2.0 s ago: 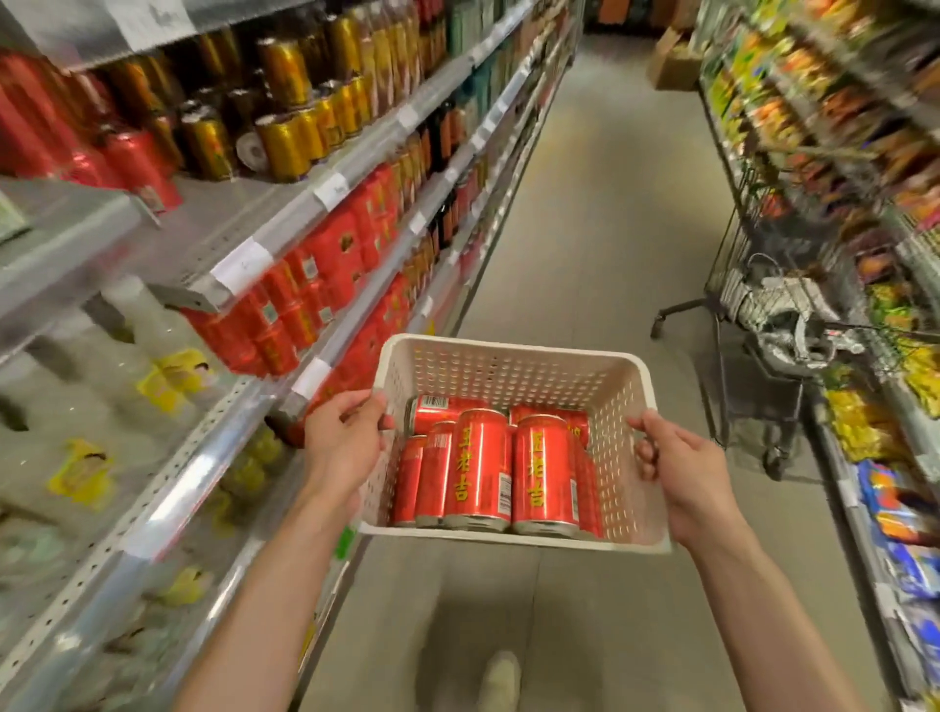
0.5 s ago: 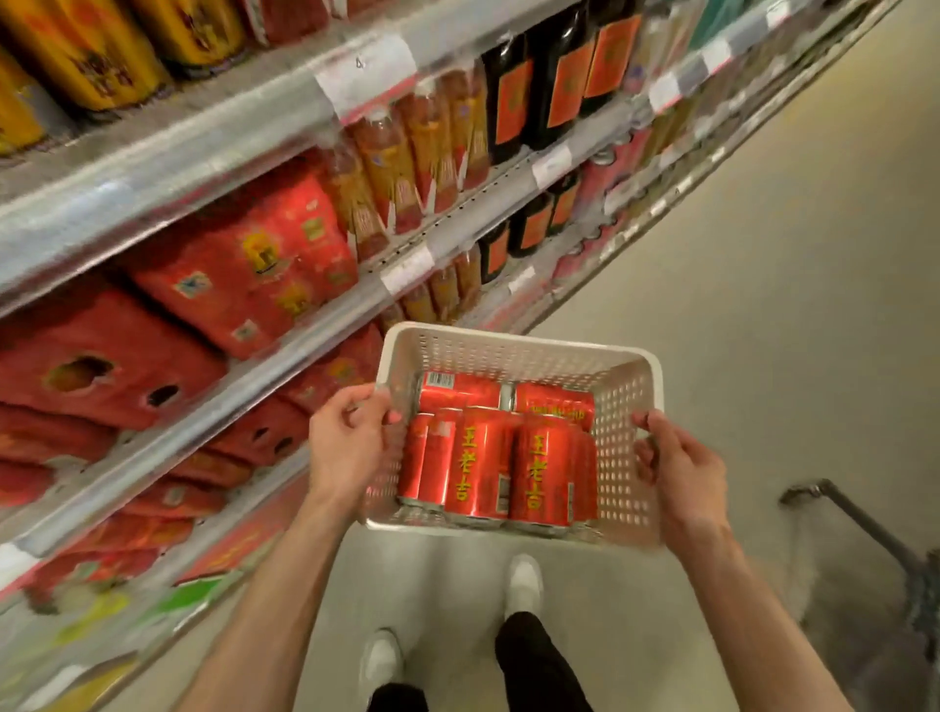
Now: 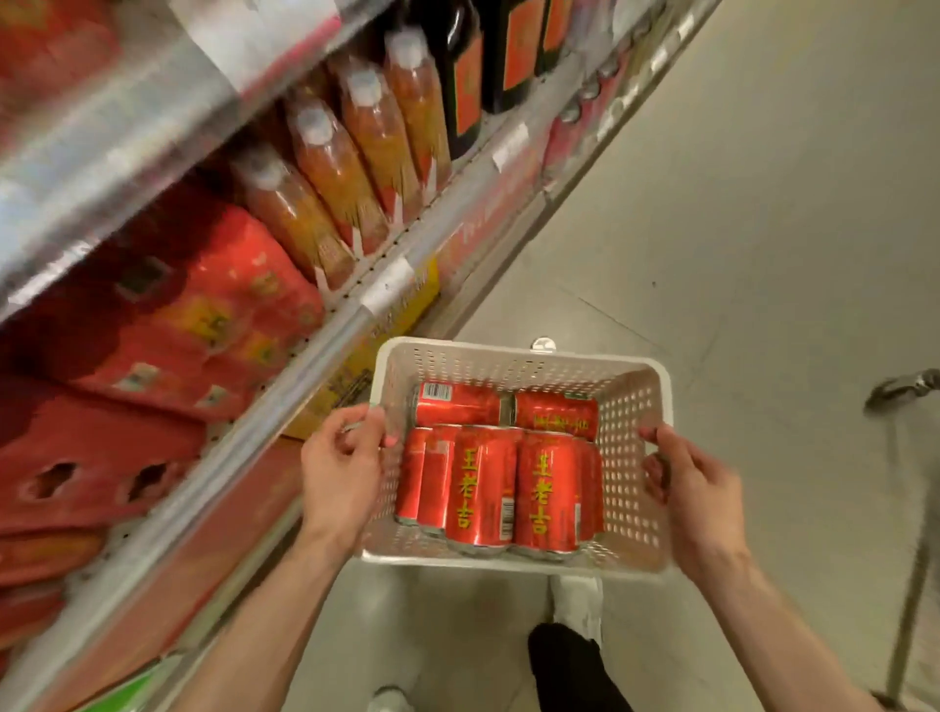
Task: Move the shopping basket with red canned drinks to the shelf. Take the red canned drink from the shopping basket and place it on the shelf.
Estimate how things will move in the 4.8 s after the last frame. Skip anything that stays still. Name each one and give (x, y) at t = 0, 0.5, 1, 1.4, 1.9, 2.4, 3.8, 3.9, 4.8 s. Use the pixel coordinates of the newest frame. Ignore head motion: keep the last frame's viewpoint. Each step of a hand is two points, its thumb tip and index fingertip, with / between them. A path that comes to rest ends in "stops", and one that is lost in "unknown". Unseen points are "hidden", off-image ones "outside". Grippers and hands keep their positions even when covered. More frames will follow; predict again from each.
white plastic basket: (517, 457) (500, 456) (493, 438) stops
red drink can: (483, 487) (483, 487) (483, 487) (483, 487) (476, 437) (476, 437) (427, 333) (344, 345) hidden
red drink can: (548, 493) (548, 493) (548, 493) (548, 493) (514, 441) (514, 441) (580, 290) (568, 277) hidden
left hand: (376, 409)/(385, 413) (419, 424)/(423, 424) (425, 403)/(429, 404) (426, 402)/(429, 399) (484, 437)/(475, 425) (495, 444)/(484, 440) unknown
right hand: (660, 429)/(635, 441) (585, 439)/(568, 446) (566, 426)/(552, 434) (565, 425)/(554, 433) (513, 438)/(525, 431) (488, 456)/(505, 435) (796, 179)/(813, 58) unknown

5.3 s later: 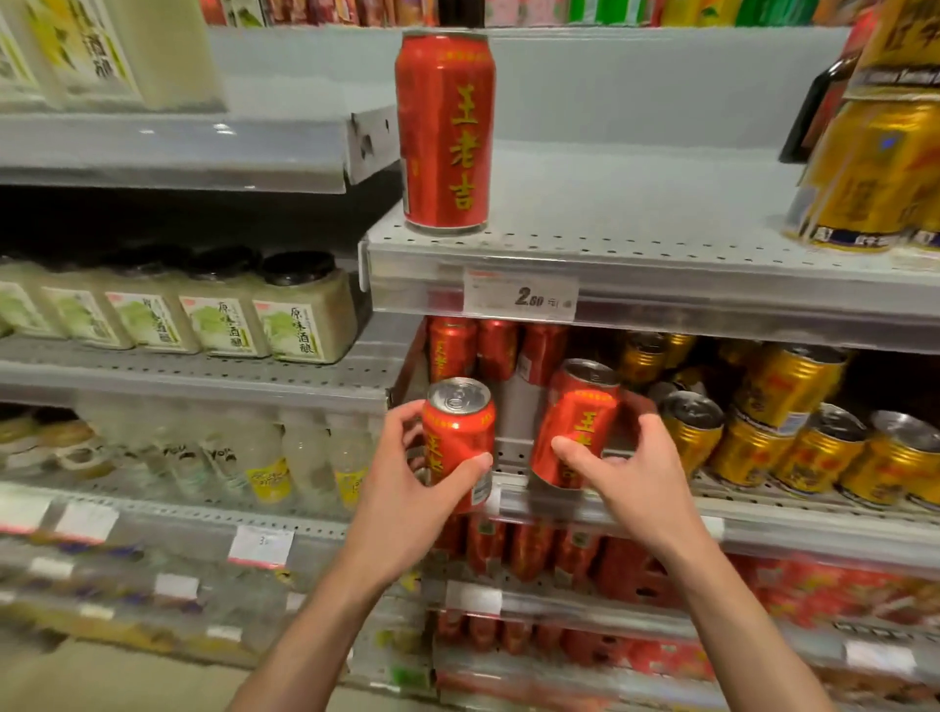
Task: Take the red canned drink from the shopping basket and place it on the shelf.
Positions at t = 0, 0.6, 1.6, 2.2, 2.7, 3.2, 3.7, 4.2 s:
red drink can: (460, 443) (466, 389) (456, 375) (461, 375) (460, 371) (458, 355) stops
red drink can: (576, 424) (535, 403) (515, 383) (512, 391) (502, 415) (452, 415) (447, 414) (442, 424)
left hand: (490, 466)/(440, 407) (492, 405)/(448, 368) (473, 394)/(430, 352) (466, 416)/(441, 362) (452, 410)/(447, 390) (466, 417)/(458, 350) (454, 415)/(450, 357) (463, 379)/(465, 366)
right hand: (554, 448)/(599, 397) (516, 430)/(555, 372) (499, 406)/(529, 360) (500, 417)/(529, 367) (492, 447)/(521, 393) (452, 446)/(482, 381) (445, 447)/(484, 364) (585, 443)/(590, 429)

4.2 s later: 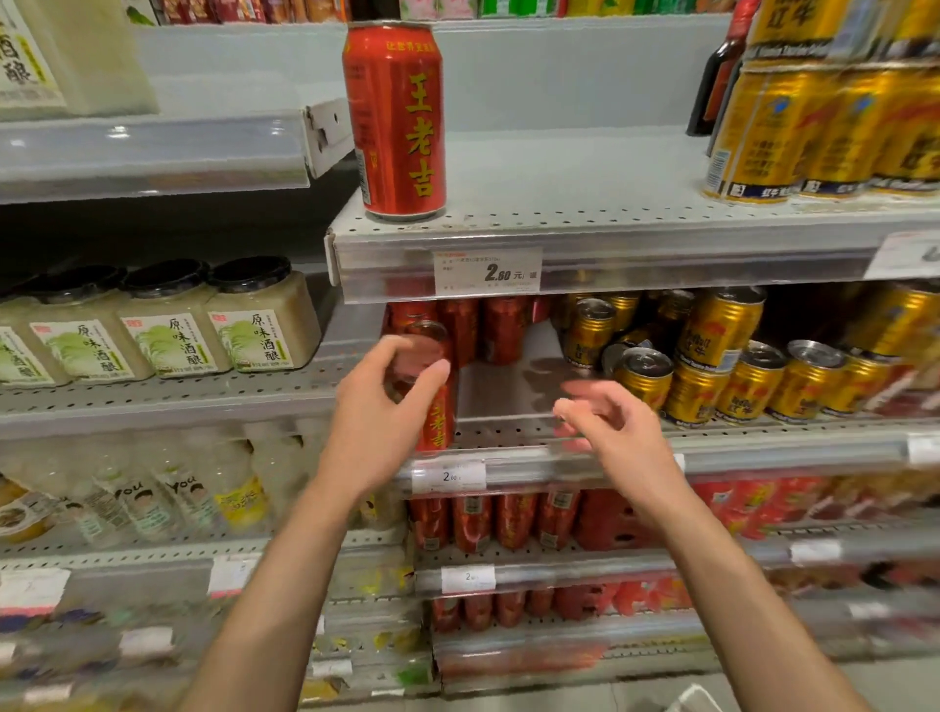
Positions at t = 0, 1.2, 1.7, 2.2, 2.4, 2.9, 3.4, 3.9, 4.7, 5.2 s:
red drink can: hidden outside outside outside outside outside outside outside outside (798, 651)
left hand: (443, 361)/(442, 349) (804, 685)/(813, 684) outside outside outside outside outside outside/(694, 702) (916, 701)/(852, 634) (769, 656)/(713, 581)
right hand: (561, 406)/(563, 393) outside outside outside outside outside outside outside outside (880, 680)/(902, 638)

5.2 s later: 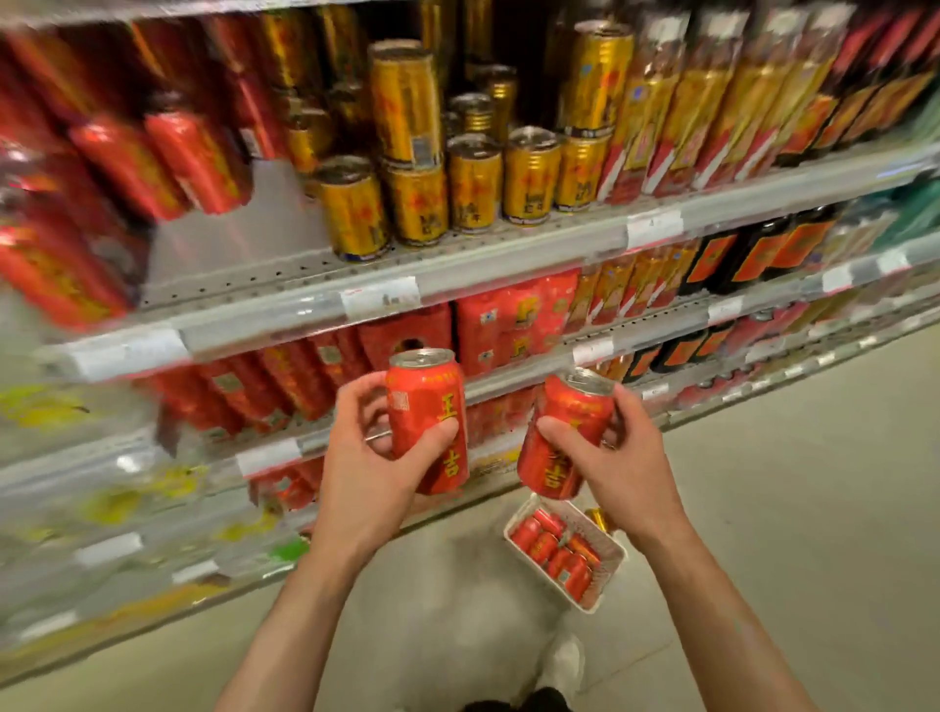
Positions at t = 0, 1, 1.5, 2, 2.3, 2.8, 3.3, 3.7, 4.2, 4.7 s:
red drink can: (427, 421) (62, 216) (110, 178) (117, 195) (101, 192) (62, 151) stops
red drink can: (566, 433) (208, 191) (202, 187) (182, 202) (184, 206) (65, 220) (76, 228) (94, 236) stops
left hand: (453, 435)/(402, 384) (154, 248)/(48, 132) (161, 203)/(95, 121) (162, 208)/(95, 126) (122, 189)/(81, 120) (42, 232)/(22, 172) (36, 233)/(9, 158) (33, 236)/(5, 150) outside (34, 295)/(22, 277)
right hand: (543, 428)/(572, 389) (231, 224)/(268, 177) (212, 216)/(262, 155) (198, 239)/(230, 170) (195, 240)/(227, 172) (88, 265)/(124, 175) (82, 286)/(149, 184) (101, 297)/(164, 219) (160, 236)/(195, 207) (329, 313)/(333, 303)

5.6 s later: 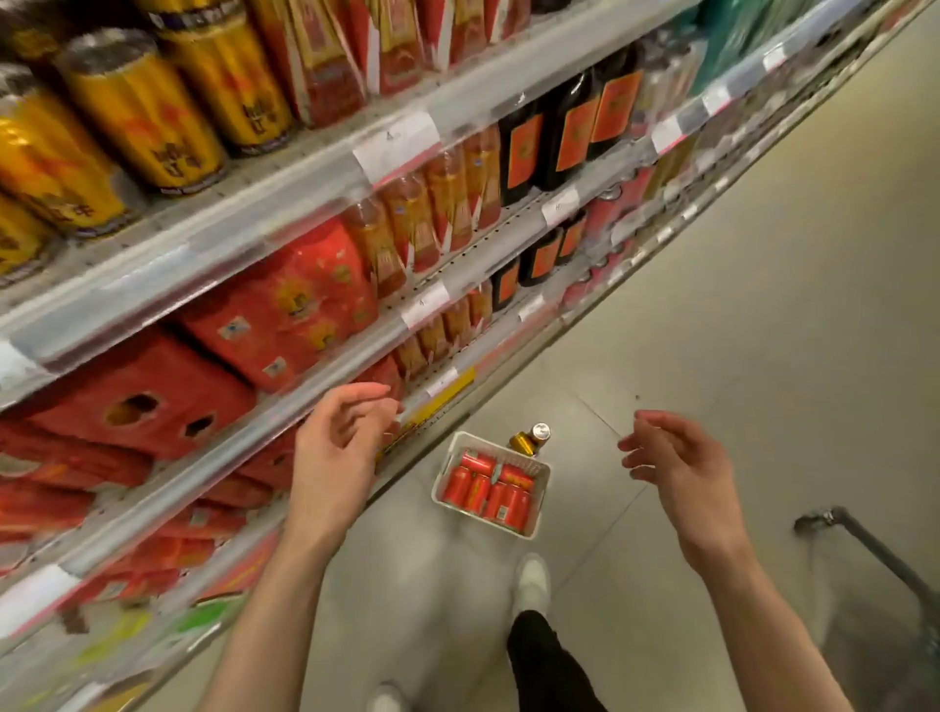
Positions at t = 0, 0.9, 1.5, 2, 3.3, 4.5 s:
red drink can: (510, 505) (510, 505) (504, 506) (494, 487) (469, 480) (471, 458)
red drink can: (495, 501) (495, 501) (495, 501) (495, 501) (490, 499) (503, 465)
left hand: (391, 407)/(390, 394) (476, 474)/(479, 471) (505, 511)/(502, 503) (503, 496)/(498, 480) (478, 491)/(466, 469) (485, 467)/(462, 445)
right hand: (641, 427)/(633, 421) (518, 473)/(520, 469) (509, 488)/(514, 493) (500, 470)/(505, 474) (488, 499)/(501, 487) (504, 467)/(514, 440)

